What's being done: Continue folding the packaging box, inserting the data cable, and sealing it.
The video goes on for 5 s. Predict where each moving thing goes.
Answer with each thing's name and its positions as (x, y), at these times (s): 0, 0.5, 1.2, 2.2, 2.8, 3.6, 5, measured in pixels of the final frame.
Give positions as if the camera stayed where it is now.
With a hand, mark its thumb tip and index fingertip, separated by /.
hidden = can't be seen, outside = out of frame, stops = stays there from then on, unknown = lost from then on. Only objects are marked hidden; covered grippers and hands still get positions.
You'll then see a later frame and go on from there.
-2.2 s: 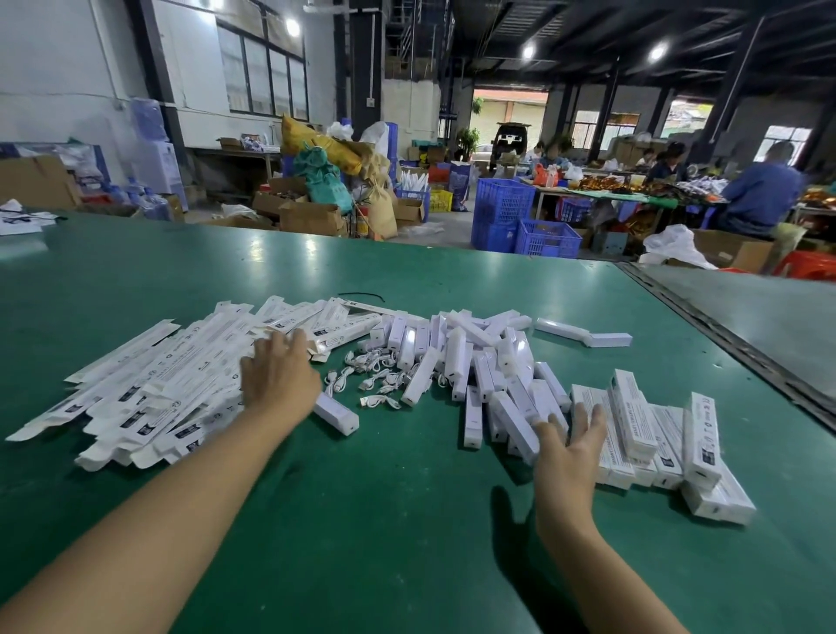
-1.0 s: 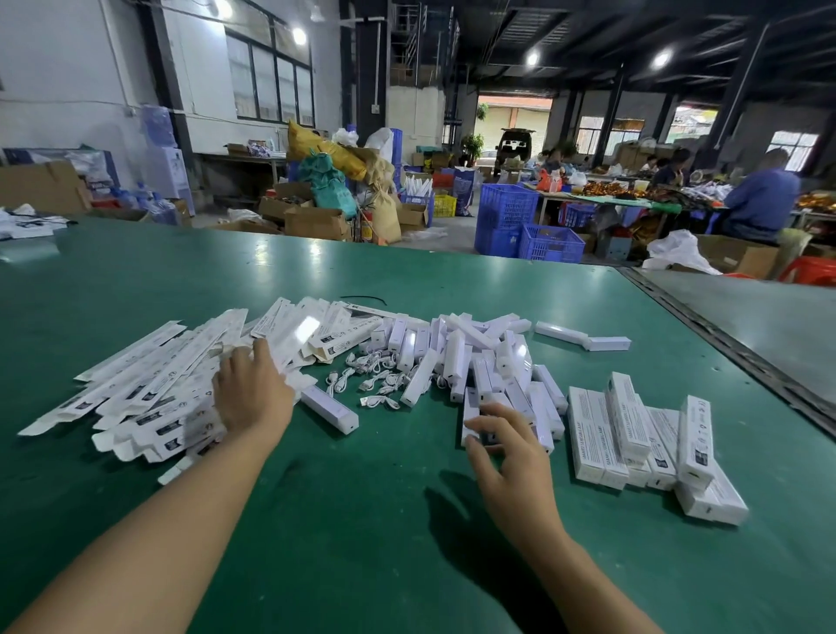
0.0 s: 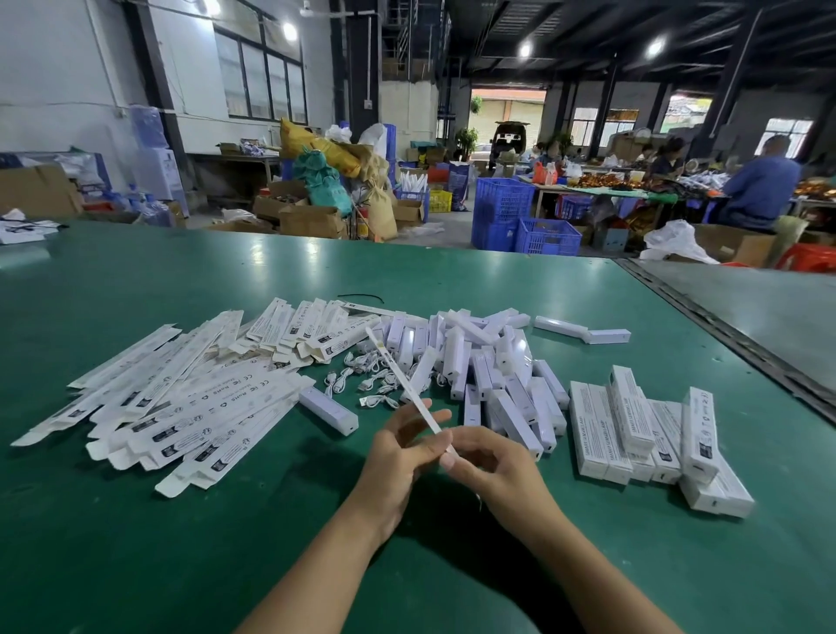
white printed packaging box: (418, 403) (412, 425) (434, 402) (446, 383) (454, 395) (439, 401) (434, 405)
left hand: (448, 434)/(438, 405) (396, 395)/(399, 385) (436, 408)/(407, 375) (445, 428)/(437, 385) (458, 433)/(455, 395) (443, 421)/(445, 398) (445, 428)/(458, 409)
right hand: (437, 459)/(436, 441) (438, 467)/(437, 447) (458, 430)/(447, 427) (457, 450)/(449, 411) (452, 450)/(462, 424) (438, 471)/(449, 444) (460, 442)/(459, 435)

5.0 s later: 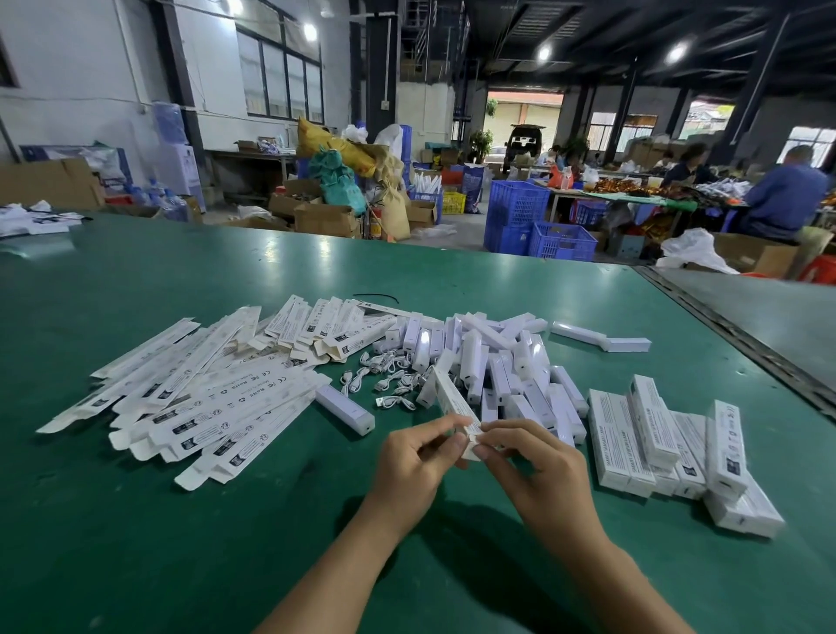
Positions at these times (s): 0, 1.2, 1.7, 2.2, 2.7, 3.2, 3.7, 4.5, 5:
white printed packaging box: (456, 409) (450, 406) (379, 409) (361, 411) (356, 410) (354, 410) (363, 399) (401, 413) (392, 401)
white LED light bar: (490, 408) (490, 408) (490, 408) (489, 422) (484, 435) (485, 420) (474, 433) (482, 441) hidden
left hand: (466, 433)/(480, 415) (396, 406)/(439, 390) (397, 391)/(403, 410) (385, 393)/(386, 410) (377, 392)/(382, 406) (369, 391)/(379, 405) (390, 388)/(395, 400) (435, 409)/(433, 415) (426, 397)/(429, 405)
right hand: (481, 448)/(480, 440) (477, 453)/(476, 427) (465, 460)/(474, 422) (472, 451)/(480, 433) (499, 440)/(490, 435) (531, 439)/(501, 427) (534, 441)/(497, 447) (500, 425)/(485, 454) (463, 435)/(445, 430)

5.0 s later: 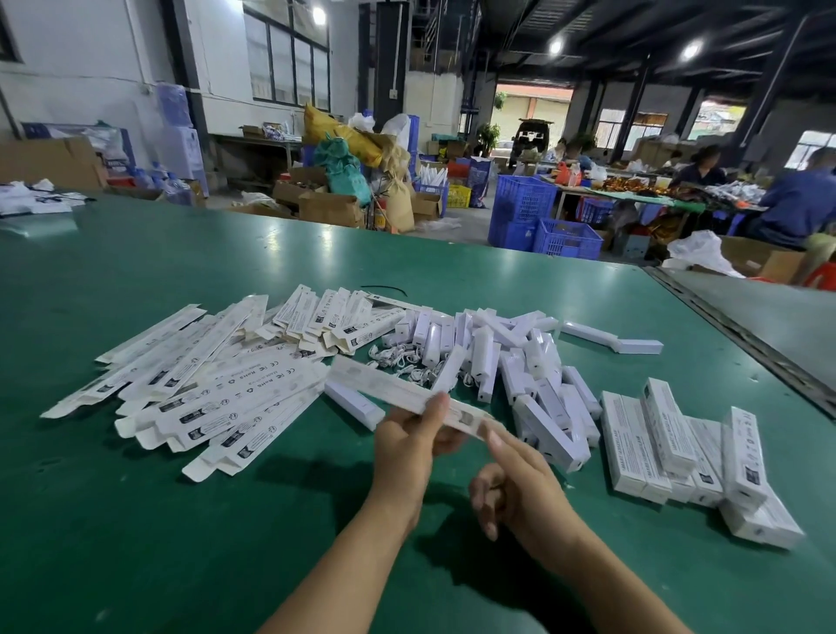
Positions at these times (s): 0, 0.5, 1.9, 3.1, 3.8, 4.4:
white printed packaging box: (406, 396) (307, 394) (378, 395) (415, 400) (411, 402) (423, 405)
coiled white data cable: hidden (401, 396) (487, 462) (492, 437) (485, 443) hidden
left hand: (441, 393)/(443, 401) (337, 375)/(334, 384) (406, 389)/(404, 393) (445, 405)/(447, 413) (442, 404)/(445, 411) (454, 408)/(457, 421)
right hand: (481, 434)/(461, 428) (419, 406)/(411, 378) (486, 467)/(481, 451) (482, 449)/(498, 443) (482, 454)/(488, 422) (485, 448)/(496, 426)

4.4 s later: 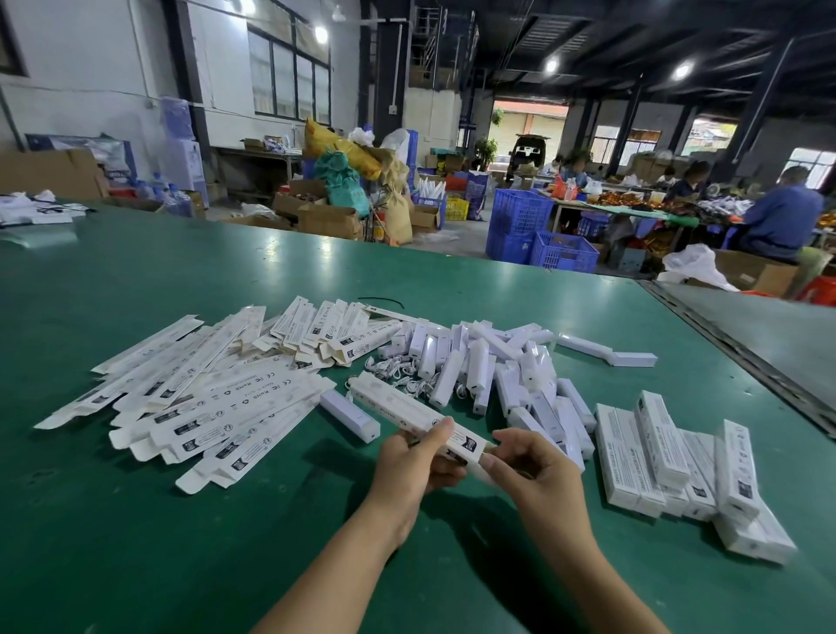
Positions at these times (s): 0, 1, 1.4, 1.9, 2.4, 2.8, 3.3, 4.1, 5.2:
white printed packaging box: (418, 418) (458, 424) (453, 418) (458, 427) (455, 429) (454, 427) (457, 423) (619, 418) (646, 434)
left hand: (449, 421)/(452, 434) (479, 467)/(468, 412) (481, 454)/(466, 415) (484, 452)/(477, 426) (488, 479)/(476, 425) (487, 471)/(479, 430) (490, 462)/(482, 436) (500, 464)/(448, 383) (380, 399)/(380, 369)
right hand: (480, 462)/(490, 440) (489, 450)/(499, 457) (501, 478)/(476, 442) (483, 465)/(483, 443) (492, 466)/(489, 447) (494, 465)/(489, 454) (483, 468)/(486, 453) (609, 436)/(616, 450) (589, 430)/(577, 440)

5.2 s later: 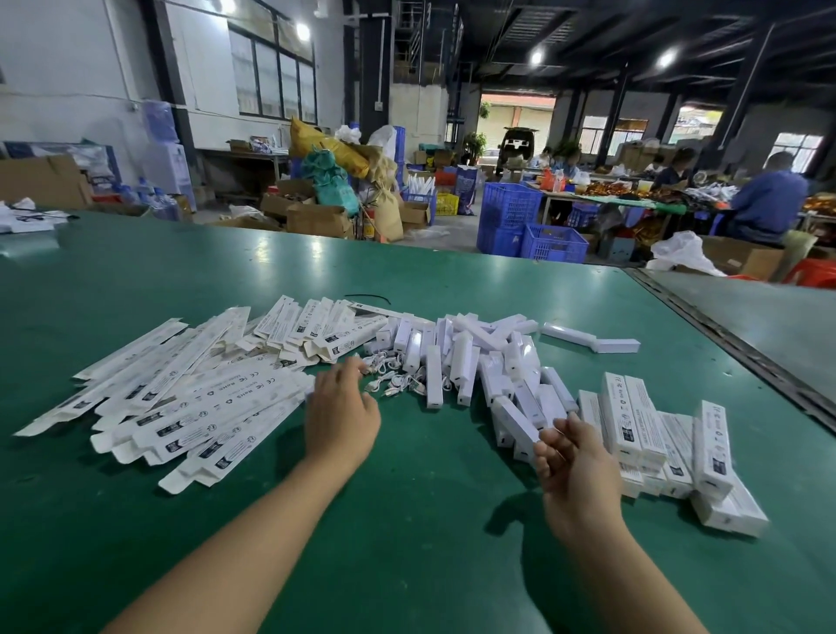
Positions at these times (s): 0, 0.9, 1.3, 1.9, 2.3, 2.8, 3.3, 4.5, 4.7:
white printed packaging box: hidden (319, 364) (381, 440) (429, 431) (432, 416) (434, 438) (482, 419) (461, 409) (460, 413)
left hand: (362, 393)/(361, 364) (336, 380)/(309, 356) (409, 324)/(408, 384) (402, 374)/(411, 379) (449, 401)/(432, 393) (437, 418)/(439, 400) (497, 464)/(478, 403) (462, 438)/(468, 401) (473, 437)/(468, 399)
right hand: (566, 415)/(554, 425) (544, 424)/(538, 431) (512, 423)/(504, 434) (446, 454)/(429, 446) (459, 438)/(439, 467) (448, 457)/(439, 451) (499, 422)/(467, 427) (480, 444)/(469, 431) (480, 448)/(481, 434)

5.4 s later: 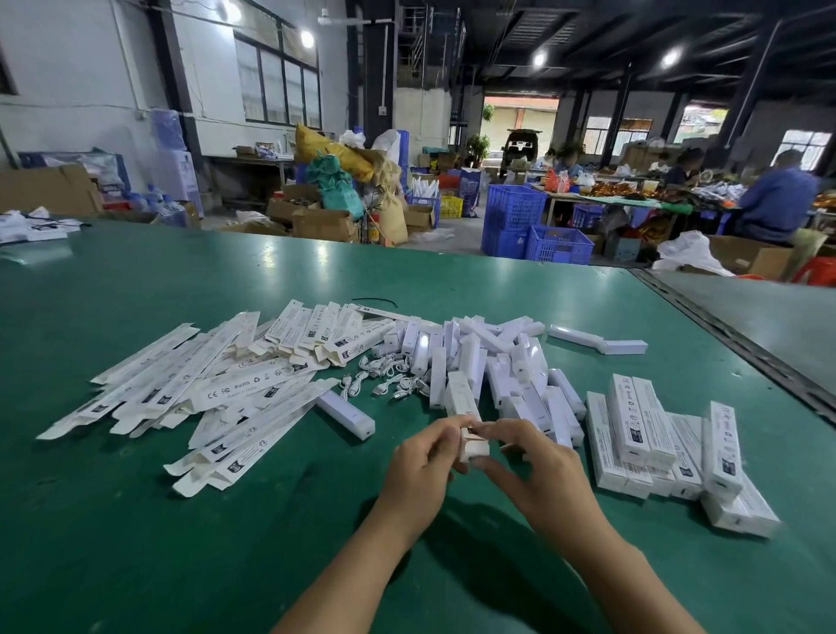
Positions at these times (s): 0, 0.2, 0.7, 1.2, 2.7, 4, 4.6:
white printed packaging box: (465, 413) (462, 406) (448, 405) (457, 406) (476, 419) (370, 404) (362, 400)
white LED light bar: (525, 412) (525, 412) (525, 412) (525, 412) (525, 412) (521, 417) (468, 437)
left hand: (462, 423)/(482, 416) (464, 428)/(485, 414) (463, 430)/(480, 412) (487, 446)/(486, 422) (493, 450)/(491, 438) (392, 400)/(387, 408) (387, 397)/(386, 405)
right hand: (476, 463)/(478, 430) (480, 454)/(479, 423) (489, 448)/(482, 438) (487, 453)/(485, 445) (491, 441)/(490, 427) (534, 427)/(534, 417) (494, 444)/(485, 437)

